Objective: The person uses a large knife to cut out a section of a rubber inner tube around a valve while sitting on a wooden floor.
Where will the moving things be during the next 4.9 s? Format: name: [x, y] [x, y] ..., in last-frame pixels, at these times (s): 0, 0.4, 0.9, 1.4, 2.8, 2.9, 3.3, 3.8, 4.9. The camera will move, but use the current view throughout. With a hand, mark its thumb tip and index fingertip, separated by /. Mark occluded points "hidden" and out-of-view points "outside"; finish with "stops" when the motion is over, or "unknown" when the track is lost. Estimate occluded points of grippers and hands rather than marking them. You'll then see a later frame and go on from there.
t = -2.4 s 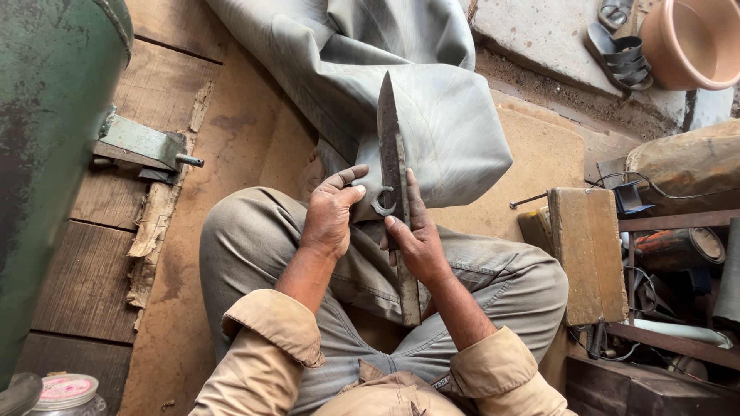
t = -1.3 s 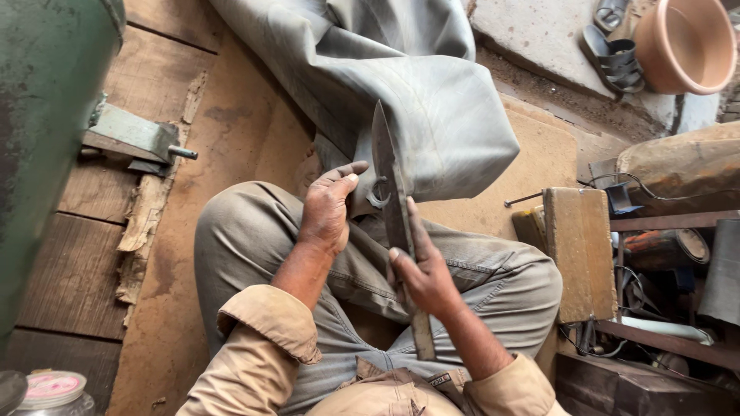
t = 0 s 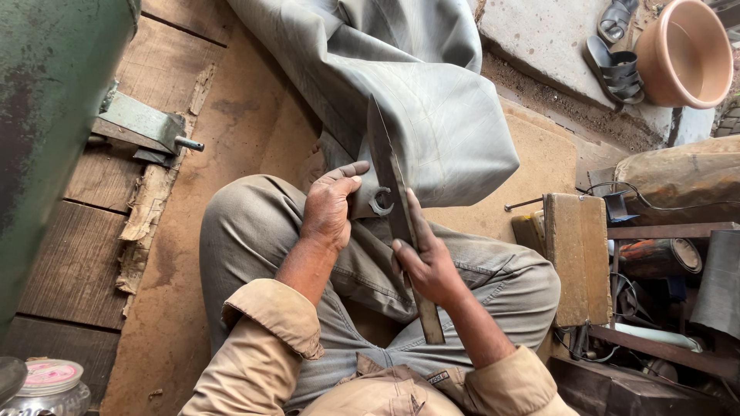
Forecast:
large knife with long handle: [402, 220] [406, 239] [390, 188] [404, 231] [403, 240] [403, 235] [395, 196] [390, 186] [372, 202]
left hand: [357, 177]/[365, 164] [355, 174]/[365, 161] [354, 173]/[367, 162] [355, 177]/[363, 162] [349, 172]/[361, 159] [346, 166]/[362, 157] [325, 147]/[370, 155] [329, 148]/[369, 156] [367, 218]/[354, 160]
right hand: [397, 246]/[412, 190] [403, 267]/[415, 212] [387, 210]/[399, 152] [403, 260]/[415, 206] [397, 270]/[412, 214] [399, 266]/[415, 208] [389, 224]/[405, 163] [383, 217]/[405, 158] [371, 231]/[379, 172]

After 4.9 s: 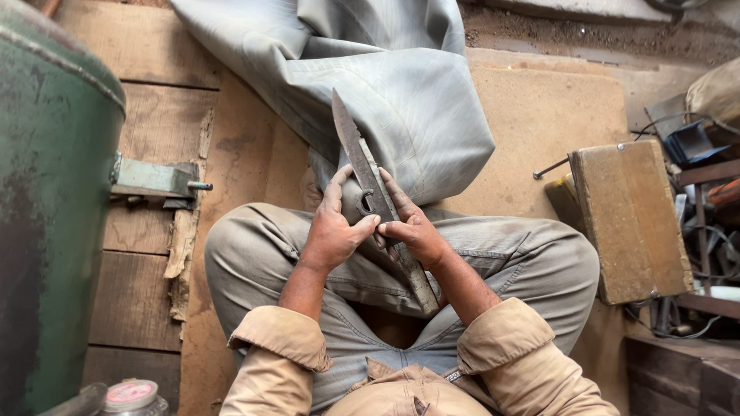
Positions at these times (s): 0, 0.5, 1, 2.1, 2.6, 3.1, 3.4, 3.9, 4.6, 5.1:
large knife with long handle: [380, 201] [387, 187] [401, 196] [384, 196] [374, 200] [376, 192] [382, 197] [394, 198] [413, 238] [403, 208]
gray rubber inner tube: [358, 76] [368, 62] [371, 69] [364, 69] [364, 64] [364, 58] [364, 63] [367, 70] stops
left hand: [374, 219]/[352, 164] [352, 201]/[344, 144] [364, 205]/[364, 162] [360, 190]/[360, 156] [349, 188]/[356, 194] [342, 172]/[355, 175] [345, 177]/[359, 178] [353, 179]/[368, 175] [357, 173]/[374, 173] [356, 165]/[379, 165]
right hand: [382, 230]/[384, 169] [394, 224]/[394, 164] [412, 235]/[410, 179] [391, 229]/[392, 174] [377, 224]/[374, 170] [380, 218]/[382, 165] [385, 223]/[390, 171] [391, 220]/[405, 170] [411, 267]/[423, 211] [402, 231]/[412, 173]

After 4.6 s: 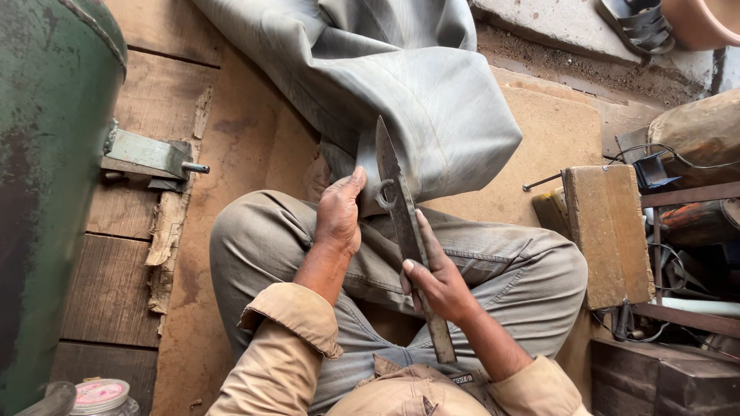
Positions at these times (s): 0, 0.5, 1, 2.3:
large knife with long handle: [409, 238] [404, 207] [394, 181] [398, 190]
right hand: [407, 266]/[419, 212] [403, 230]/[414, 173] [393, 211]/[410, 155] [397, 213]/[411, 168]

